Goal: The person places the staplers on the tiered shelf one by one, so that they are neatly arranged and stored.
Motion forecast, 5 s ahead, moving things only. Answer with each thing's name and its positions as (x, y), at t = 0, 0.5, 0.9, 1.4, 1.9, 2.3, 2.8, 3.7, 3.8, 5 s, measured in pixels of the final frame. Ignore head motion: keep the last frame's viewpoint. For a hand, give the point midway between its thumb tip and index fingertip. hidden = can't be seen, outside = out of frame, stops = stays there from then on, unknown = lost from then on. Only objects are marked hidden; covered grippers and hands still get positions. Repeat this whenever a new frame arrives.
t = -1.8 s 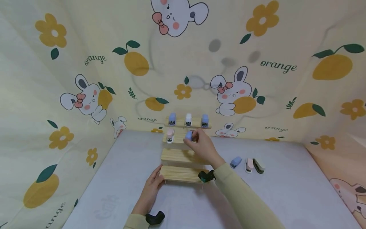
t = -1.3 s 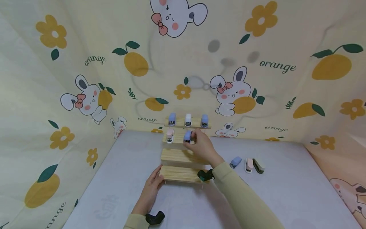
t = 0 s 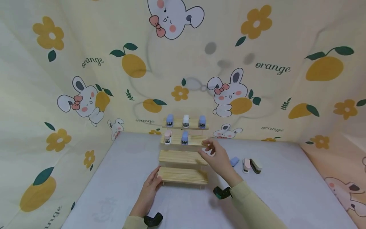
blue mini stapler: (234, 162) (234, 162) (234, 162) (234, 162) (230, 162) (229, 163) (227, 165) (218, 147) (216, 145) (201, 139)
right hand: (204, 146) (225, 154) (233, 156) (234, 158) (233, 159) (231, 160) (229, 161) (220, 145) (217, 143) (203, 138)

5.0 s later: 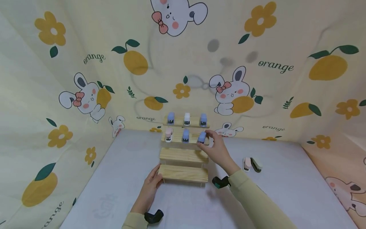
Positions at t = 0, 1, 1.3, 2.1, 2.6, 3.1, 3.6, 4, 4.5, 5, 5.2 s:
pink mini stapler: (247, 163) (247, 163) (247, 163) (247, 163) (247, 163) (247, 162) (247, 162) (247, 162) (245, 162) (237, 158) (232, 159)
right hand: (205, 137) (205, 135) (206, 135) (235, 150) (246, 155) (249, 159) (249, 161) (248, 162) (246, 160) (238, 157) (232, 158)

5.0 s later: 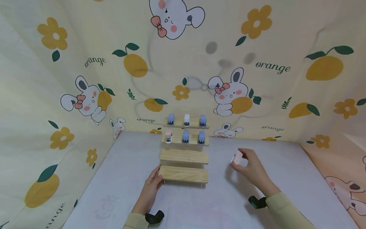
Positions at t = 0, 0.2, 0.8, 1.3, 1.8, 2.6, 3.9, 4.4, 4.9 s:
pink mini stapler: (237, 158) (231, 159) (205, 159) (185, 158) (171, 155) (168, 152) stops
right hand: (237, 157) (231, 158) (206, 159) (185, 158) (173, 155) (171, 153) (226, 153) (250, 152) (254, 157)

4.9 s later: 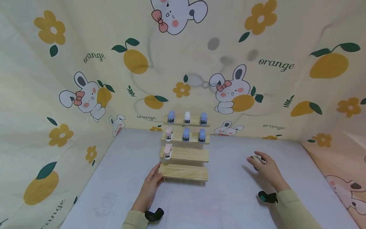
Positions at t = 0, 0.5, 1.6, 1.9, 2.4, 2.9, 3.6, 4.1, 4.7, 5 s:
green and cream mini stapler: (256, 160) (257, 162) (255, 162) (254, 161) (253, 162) (246, 162) (224, 159) (206, 156) (189, 151) (187, 150)
right hand: (255, 155) (256, 156) (257, 157) (258, 157) (257, 158) (250, 158) (227, 156) (208, 156) (191, 154) (189, 154)

